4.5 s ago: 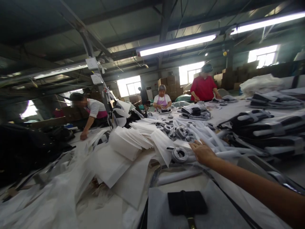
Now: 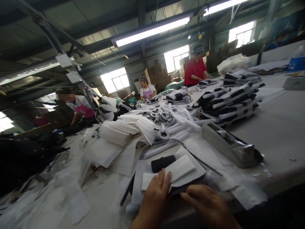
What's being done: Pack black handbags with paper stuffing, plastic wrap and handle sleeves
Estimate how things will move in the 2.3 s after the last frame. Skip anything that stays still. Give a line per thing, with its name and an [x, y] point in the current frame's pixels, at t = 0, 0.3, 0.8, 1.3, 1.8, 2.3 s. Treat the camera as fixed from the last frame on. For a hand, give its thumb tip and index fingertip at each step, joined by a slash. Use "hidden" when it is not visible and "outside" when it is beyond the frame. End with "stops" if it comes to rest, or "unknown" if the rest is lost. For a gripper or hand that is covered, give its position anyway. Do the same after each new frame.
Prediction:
black handbag with translucent cover: [167, 176] [167, 176] [167, 176] [165, 175] [160, 173] [156, 156]
folded white foam pad: [169, 173] [168, 174] [168, 174] [167, 174] [156, 172] [149, 153]
white foam tube sleeve: [169, 199] [168, 198] [178, 195] [178, 191] [176, 182] hidden
left hand: [164, 189]/[170, 172] [167, 188]/[174, 175] [174, 186]/[179, 174] [169, 185]/[177, 173] [163, 189]/[165, 172] [147, 173]/[142, 155]
right hand: [193, 195]/[180, 191] [192, 185]/[178, 179] [206, 194]/[195, 186] [202, 203]/[198, 194] [184, 202]/[174, 182] [205, 166]/[193, 161]

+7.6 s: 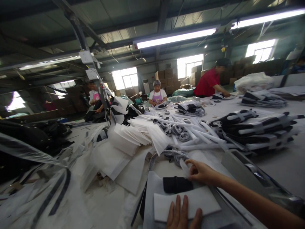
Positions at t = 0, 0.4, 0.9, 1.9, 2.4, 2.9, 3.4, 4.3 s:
translucent plastic wrap strip: [186, 170] [199, 180] [194, 189] outside [201, 203] [201, 203] [200, 202] [203, 215]
left hand: [196, 214]/[201, 209] [195, 215]/[202, 210] [196, 223]/[196, 213] [200, 226]/[206, 214] [197, 221]/[205, 211] [198, 224]/[205, 212] [195, 221]/[203, 209] [192, 219]/[199, 205]
right hand: [190, 178]/[186, 171] [195, 168]/[190, 169] [214, 217]/[193, 202] unknown

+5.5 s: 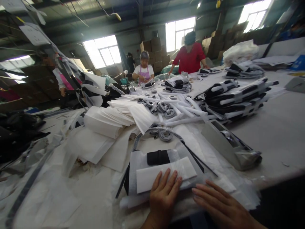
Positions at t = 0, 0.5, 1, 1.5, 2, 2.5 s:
translucent plastic wrap strip: [182, 172] [180, 170] [178, 167] [177, 170] [177, 169] [177, 167]
left hand: [176, 187]/[181, 178] [177, 186]/[182, 178] [177, 185]/[181, 176] [174, 182]/[178, 176] [182, 182]/[178, 179] [172, 179]/[177, 178]
right hand: [207, 208]/[192, 200] [206, 227]/[195, 219] unknown

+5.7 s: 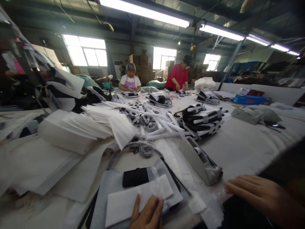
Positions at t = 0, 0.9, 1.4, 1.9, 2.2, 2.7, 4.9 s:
black handbag with translucent cover: [138, 196] [138, 196] [138, 196] [138, 196] [138, 196] [138, 196] [144, 181]
folded white foam pad: [139, 200] [143, 198] [143, 197] [142, 198] [142, 198] [139, 200] [138, 176]
translucent plastic wrap strip: [159, 191] [161, 193] [158, 189] [157, 187] [157, 189] [157, 189] [153, 178]
left hand: [156, 210]/[163, 201] [157, 208]/[162, 202] [159, 201]/[162, 202] unknown
right hand: [240, 194]/[224, 191] [157, 193]/[161, 187] [150, 172]/[154, 163] [159, 194]/[144, 163] [157, 187]/[145, 162] [157, 190]/[149, 179] outside

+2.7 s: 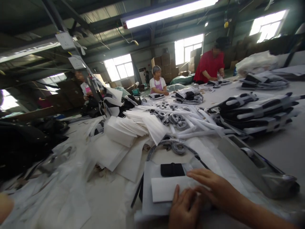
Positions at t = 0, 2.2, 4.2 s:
black handbag with translucent cover: [175, 188] [182, 174] [178, 168]
folded white foam pad: [178, 189] [174, 169] [172, 162]
translucent plastic wrap strip: [195, 184] [189, 173] [187, 163]
left hand: [203, 210]/[204, 196] [160, 203]/[163, 188] [157, 195]/[162, 175]
right hand: [195, 185]/[185, 174] [194, 224]/[185, 217] [191, 225]/[183, 222]

